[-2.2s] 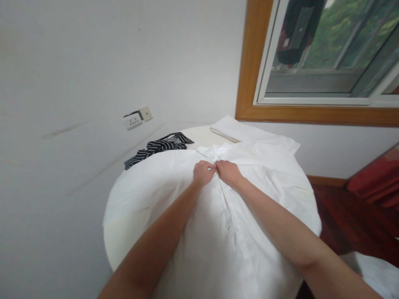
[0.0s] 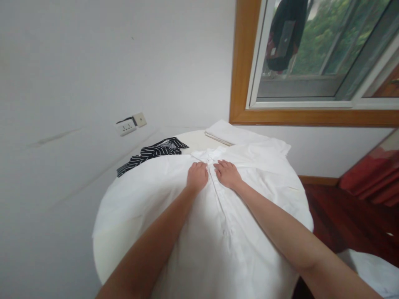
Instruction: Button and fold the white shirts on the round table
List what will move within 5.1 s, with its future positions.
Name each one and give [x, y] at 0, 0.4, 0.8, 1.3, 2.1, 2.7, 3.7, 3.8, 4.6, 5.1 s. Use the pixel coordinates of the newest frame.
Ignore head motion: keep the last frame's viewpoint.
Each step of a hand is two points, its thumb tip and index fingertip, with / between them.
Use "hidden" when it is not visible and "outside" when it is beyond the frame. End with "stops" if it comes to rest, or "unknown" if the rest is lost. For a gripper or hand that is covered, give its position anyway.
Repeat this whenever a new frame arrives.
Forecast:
left hand: [206, 169]/[208, 165] [209, 159]/[207, 161] [209, 160]/[206, 162] [202, 164]/[199, 162] [201, 165]/[200, 159] [200, 164]/[200, 160] [209, 176]/[210, 172] [208, 176]/[212, 174] [217, 185]/[213, 184] [215, 185]/[212, 186]
right hand: [216, 170]/[214, 164] [216, 170]/[214, 164] [216, 170]/[214, 165] [216, 170]/[213, 165] [215, 169]/[213, 162] [217, 170]/[217, 162] [211, 185]/[215, 180] [213, 191]/[217, 185] [220, 186]/[221, 183] [218, 182]/[219, 183]

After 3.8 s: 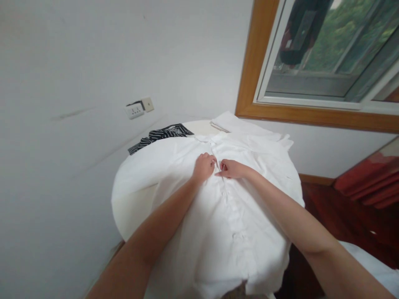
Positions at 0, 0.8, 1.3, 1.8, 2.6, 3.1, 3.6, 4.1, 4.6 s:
left hand: [213, 162]/[216, 160] [220, 170]/[217, 169] [219, 170]/[216, 171] stops
right hand: [217, 175]/[220, 171] [224, 171]/[224, 169] [222, 167]/[223, 169] [221, 170]/[221, 171] [222, 172]/[220, 170] [219, 173]/[220, 170] [219, 173]/[219, 172] [219, 174]/[220, 171] [219, 171]/[220, 171]

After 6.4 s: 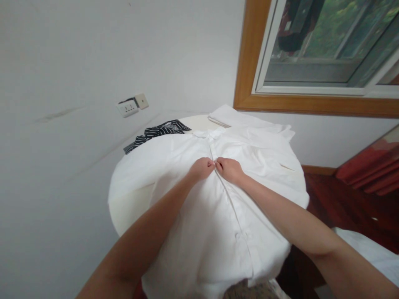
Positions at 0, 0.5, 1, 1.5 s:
left hand: [213, 165]/[214, 168] [213, 165]/[212, 167] [208, 162]/[208, 154] [208, 158]/[206, 150]
right hand: [216, 163]/[218, 166] [221, 155]/[221, 163] [223, 161]/[224, 153] [224, 155]/[224, 149]

